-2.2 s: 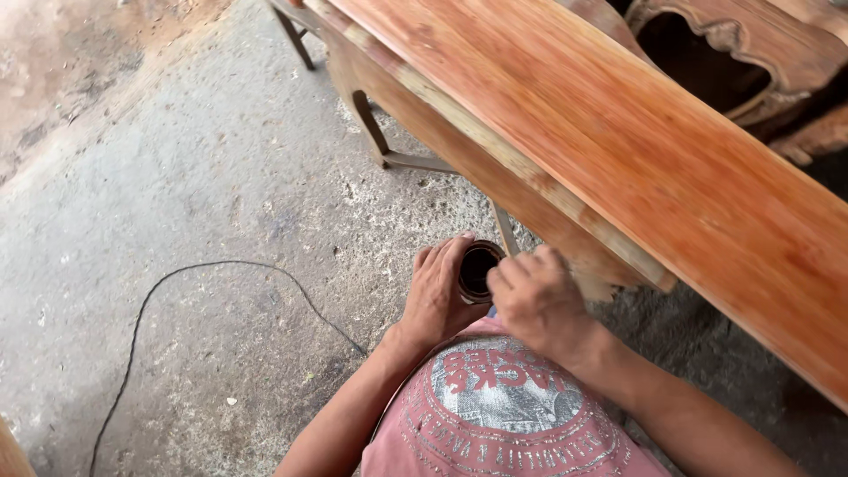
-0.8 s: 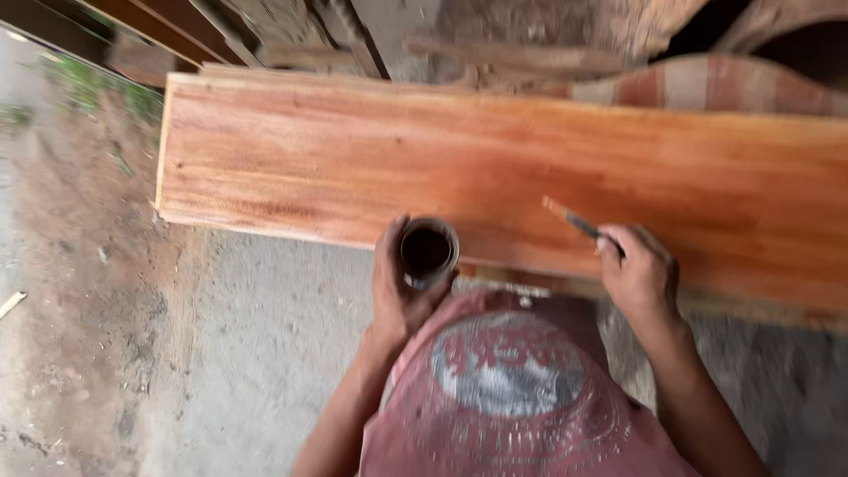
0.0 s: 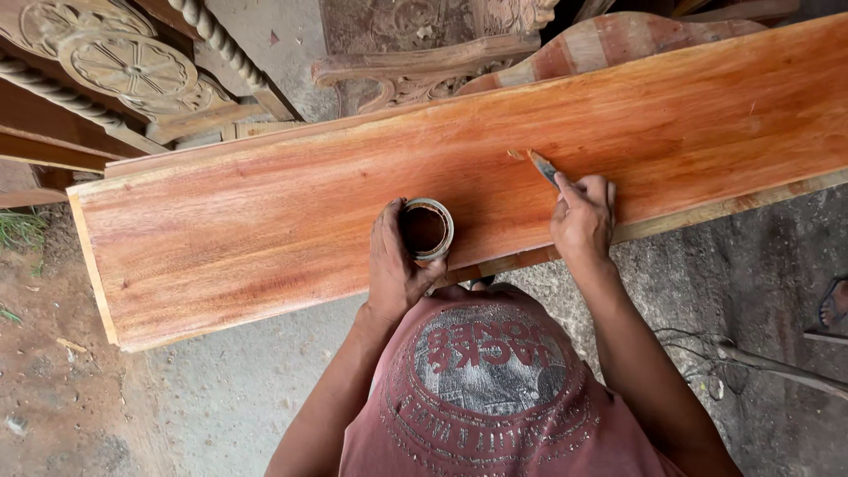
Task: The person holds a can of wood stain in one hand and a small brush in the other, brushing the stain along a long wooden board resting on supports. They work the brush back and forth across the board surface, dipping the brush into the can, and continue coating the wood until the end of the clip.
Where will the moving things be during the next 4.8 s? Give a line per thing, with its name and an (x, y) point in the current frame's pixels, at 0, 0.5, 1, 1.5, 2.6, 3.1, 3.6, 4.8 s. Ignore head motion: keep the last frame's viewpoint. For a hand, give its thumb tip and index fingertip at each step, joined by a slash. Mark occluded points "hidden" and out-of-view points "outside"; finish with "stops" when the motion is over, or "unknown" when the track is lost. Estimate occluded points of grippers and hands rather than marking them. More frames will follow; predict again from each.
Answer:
small open yellow can of stain: (423, 229) (427, 230) (425, 230) (426, 229) (423, 234) (424, 236) (438, 231) (466, 251)
small thin brush with dark handle: (549, 172) (535, 169) (544, 168) (526, 197) (564, 231) (623, 230) (607, 214) (562, 264)
left hand: (438, 256)/(396, 202) (446, 257)/(400, 202) (443, 261)/(399, 204) (443, 258)/(400, 202) (441, 262)/(399, 207) (441, 264)/(402, 208) (456, 261)/(409, 205) (462, 281)/(450, 220)
right hand: (562, 197)/(556, 176) (541, 190)/(539, 172) (547, 181)/(541, 160) (539, 216)/(534, 197) (559, 262)/(560, 242) (619, 237)/(618, 231) (625, 224)/(629, 231) (587, 293)/(579, 273)

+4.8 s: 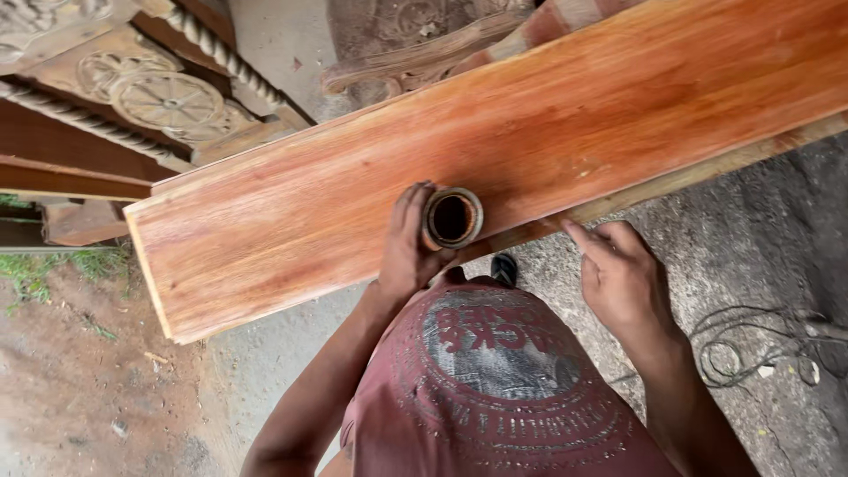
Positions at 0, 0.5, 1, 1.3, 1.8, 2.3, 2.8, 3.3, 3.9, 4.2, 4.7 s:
small open yellow can of stain: (452, 219) (459, 218) (442, 206) (424, 194) (389, 186) (389, 187) (388, 187) (389, 187) (387, 186) (408, 185) (411, 184)
small thin brush with dark handle: (556, 223) (518, 218) (477, 213) (501, 231) (528, 212) (534, 207) (496, 227) (516, 220) (534, 209) (534, 208) (578, 180)
left hand: (454, 250)/(429, 187) (459, 251)/(445, 183) (440, 245)/(419, 175) (435, 229)/(397, 168) (414, 213)/(364, 166) (412, 212)/(367, 169) (414, 214)/(362, 169) (414, 215)/(361, 169) (417, 218)/(359, 158) (434, 215)/(383, 152) (438, 212)/(391, 154)
right hand: (587, 250)/(576, 229) (478, 238)/(473, 214) (510, 222)/(508, 203) (525, 242)/(527, 228) (552, 240)/(545, 219) (544, 238)/(544, 219) (515, 251)/(511, 229) (527, 251)/(523, 233) (546, 240)/(539, 206) (550, 236)/(542, 214) (586, 215)/(575, 182)

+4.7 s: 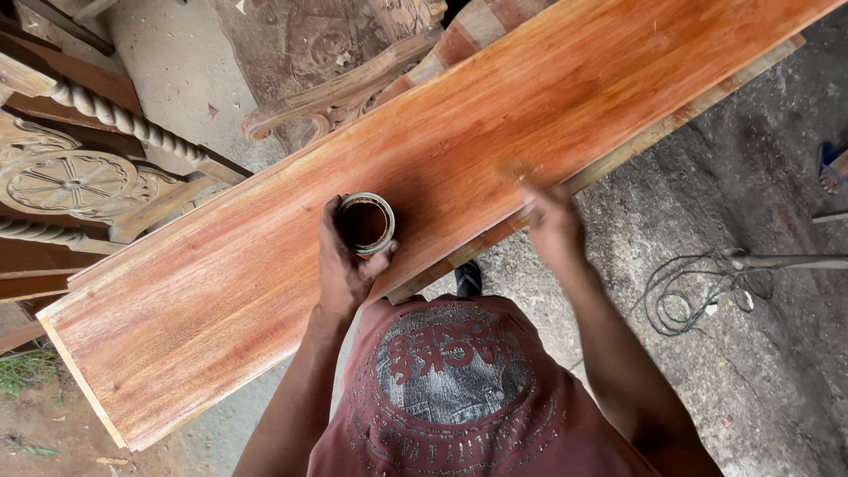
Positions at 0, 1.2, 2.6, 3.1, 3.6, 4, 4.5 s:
small thin brush with dark handle: (521, 186) (573, 163) (513, 224) (575, 153) (565, 191) (528, 226) (548, 218)
right hand: (535, 216)/(519, 188) (590, 193)/(584, 172) (531, 242)/(517, 221) (596, 176)/(583, 156) (555, 212)/(549, 185) (536, 251)/(534, 230) (548, 233)/(552, 234)

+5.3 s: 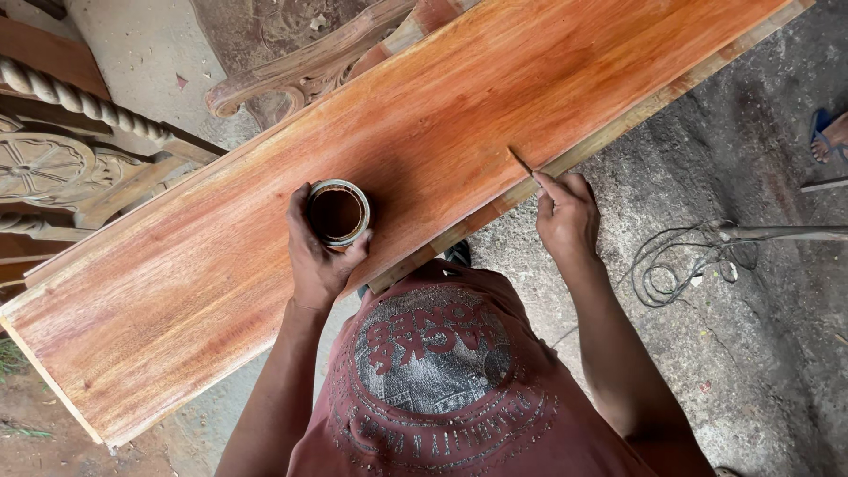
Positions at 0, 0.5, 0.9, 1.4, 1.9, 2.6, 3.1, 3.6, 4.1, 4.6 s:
small open yellow can of stain: (337, 213) (337, 214) (335, 214) (335, 214) (338, 213) (338, 214) (340, 212) (345, 209) (354, 207) (328, 263)
small thin brush with dark handle: (526, 167) (488, 193) (492, 191) (536, 163) (548, 150) (532, 154) (518, 161) (594, 115) (595, 124) (449, 211)
left hand: (371, 235)/(303, 188) (370, 234)/(302, 188) (370, 235)/(301, 190) (369, 235)/(303, 189) (373, 235)/(305, 189) (372, 235)/(306, 189) (373, 232)/(307, 187) (382, 226)/(310, 186) (397, 219)/(319, 192) (352, 288)/(286, 247)
right hand: (547, 196)/(544, 175) (518, 209)/(508, 187) (520, 213)/(512, 193) (534, 201)/(527, 179) (571, 164)/(576, 154) (544, 164)/(545, 167) (540, 176)/(536, 166) (595, 145)/(595, 124) (595, 160)/(594, 128) (498, 223)/(474, 205)

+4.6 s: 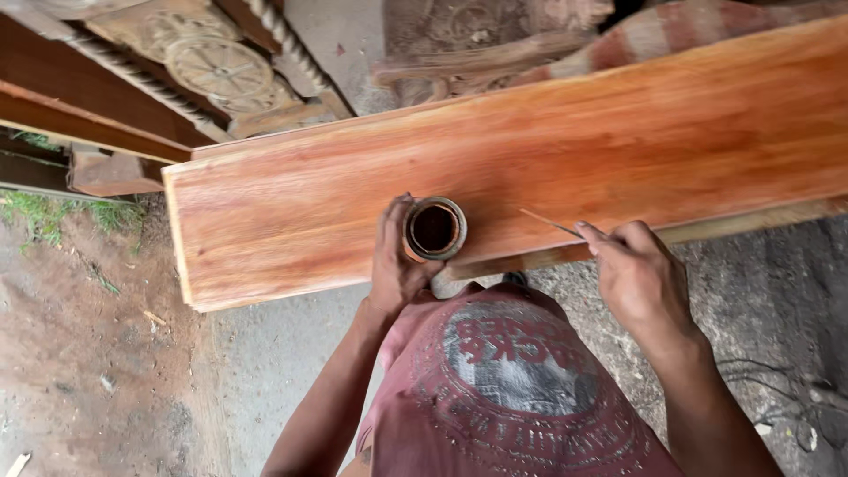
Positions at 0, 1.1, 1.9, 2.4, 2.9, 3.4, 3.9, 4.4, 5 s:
small open yellow can of stain: (433, 229) (346, 240) (341, 248) (342, 234) (316, 211) stops
small thin brush with dark handle: (559, 227) (343, 238) (359, 249) (368, 256) (485, 267) (501, 256) (477, 249) (509, 243) (455, 264)
left hand: (442, 260)/(407, 201) (344, 279)/(335, 204) (342, 277)/(324, 213) (344, 265)/(320, 203) (341, 240)/(292, 181) (343, 236)/(299, 178) stops
right hand: (603, 254)/(587, 229) (365, 239)/(362, 223) (336, 263)/(337, 243) (393, 267)/(390, 249) (494, 285)/(497, 274) (504, 282)/(503, 262) (480, 285)/(484, 261) (497, 275)/(501, 254) (476, 284)/(470, 258)

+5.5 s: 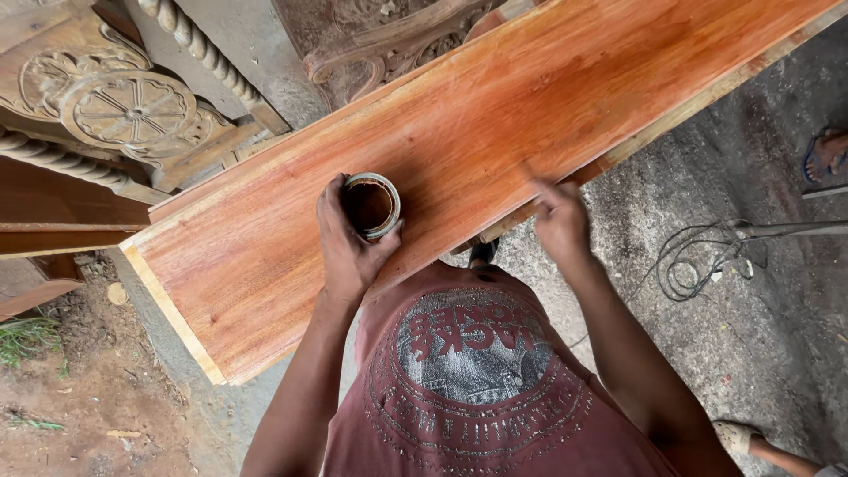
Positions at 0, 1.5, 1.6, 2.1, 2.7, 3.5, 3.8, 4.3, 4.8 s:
small open yellow can of stain: (368, 205) (424, 353) (426, 352) (390, 325) (318, 310) (323, 310) (323, 309) (333, 294) outside
small thin brush with dark handle: (533, 179) (511, 211) (502, 216) (487, 219) (451, 246) (488, 222) (481, 222) (465, 234) (469, 250)
left hand: (400, 225)/(339, 177) (438, 356)/(360, 365) (438, 356)/(361, 364) (416, 330)/(338, 312) (354, 321)/(284, 286) (356, 322)/(286, 288) (357, 323)/(289, 290) (366, 315)/(301, 269) outside
right hand: (538, 201)/(531, 180) (539, 220)/(526, 210) (530, 225)/(516, 214) (506, 245)/(498, 228) (466, 274)/(461, 252) (494, 259)/(477, 231) (499, 252)/(488, 230) (490, 257)/(471, 232) (481, 267)/(469, 246)

